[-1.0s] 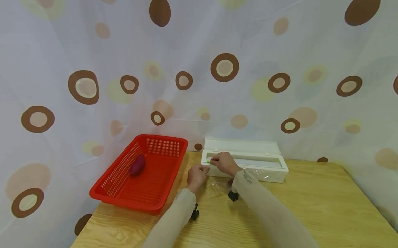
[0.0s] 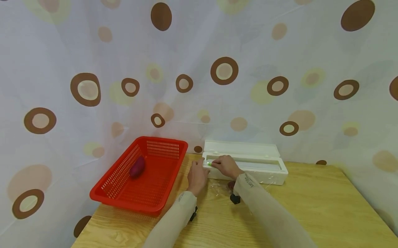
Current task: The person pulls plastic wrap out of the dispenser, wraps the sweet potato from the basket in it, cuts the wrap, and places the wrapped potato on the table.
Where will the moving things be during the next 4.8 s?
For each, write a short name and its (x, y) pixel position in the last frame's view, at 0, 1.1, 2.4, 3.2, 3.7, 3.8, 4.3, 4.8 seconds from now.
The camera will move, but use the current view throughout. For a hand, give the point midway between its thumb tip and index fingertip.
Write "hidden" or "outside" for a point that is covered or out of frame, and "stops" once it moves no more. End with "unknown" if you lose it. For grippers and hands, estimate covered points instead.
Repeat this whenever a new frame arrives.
small green slide cutter: (210, 163) (219, 165) (268, 171) (267, 171) (289, 174) stops
right hand: (216, 163) (223, 164) (272, 171) (270, 171) (290, 172) stops

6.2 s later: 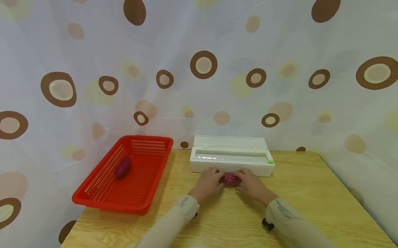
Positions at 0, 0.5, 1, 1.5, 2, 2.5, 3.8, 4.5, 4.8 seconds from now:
left hand: (228, 177) (226, 174) (224, 177) (225, 175) (225, 172) (224, 170) (226, 172) (224, 170) (223, 167)
right hand: (237, 179) (236, 174) (235, 174) (234, 176) (234, 172) (236, 166) stops

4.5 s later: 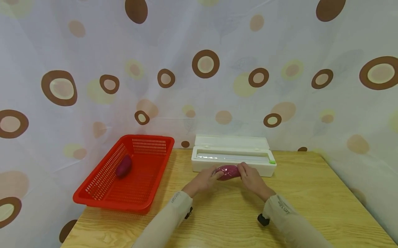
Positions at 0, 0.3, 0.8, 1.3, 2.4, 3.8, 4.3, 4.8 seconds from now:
purple sweet potato in plastic wrap: (228, 172) (228, 172) (227, 175) (227, 178) (225, 179) (190, 180) (190, 183) (198, 183)
left hand: (226, 170) (225, 167) (227, 173) (226, 169) (226, 173) (191, 165) (191, 163) (196, 157)
right hand: (241, 166) (240, 166) (240, 169) (240, 170) (236, 171) (200, 180) (203, 180) (211, 176)

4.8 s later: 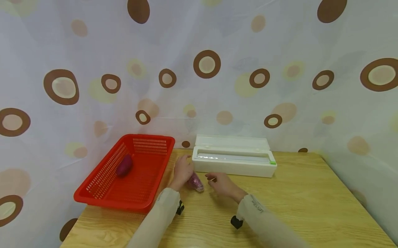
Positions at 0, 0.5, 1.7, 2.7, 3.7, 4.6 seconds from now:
left hand: (196, 157) (206, 152) (215, 157) (214, 150) (211, 151) (211, 146)
right hand: (211, 176) (233, 164) (249, 159) (257, 155) (258, 149) (256, 149)

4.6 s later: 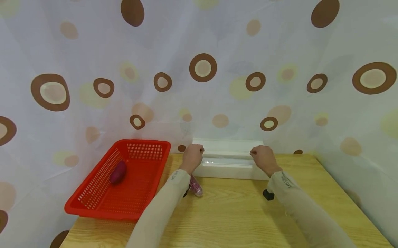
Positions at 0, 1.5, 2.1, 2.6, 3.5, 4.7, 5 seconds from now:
clear plastic wrap sheet: (228, 156) (229, 147) (230, 143) (231, 140) (231, 136) (228, 190) (231, 198)
left hand: (208, 150) (206, 135) (206, 127) (205, 121) (202, 115) (193, 200) (198, 219)
right hand: (253, 152) (260, 136) (262, 127) (264, 122) (268, 114) (256, 214) (263, 225)

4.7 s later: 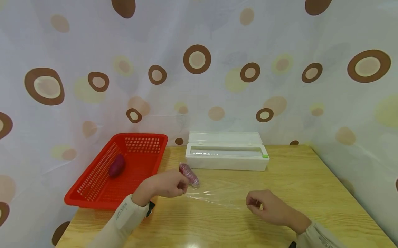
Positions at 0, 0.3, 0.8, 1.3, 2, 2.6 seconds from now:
clear plastic wrap sheet: (223, 180) (226, 188) stops
left hand: (188, 190) (194, 208) (197, 215) (193, 215) (192, 176) (155, 146)
right hand: (250, 203) (257, 213) (260, 223) (259, 221) stops

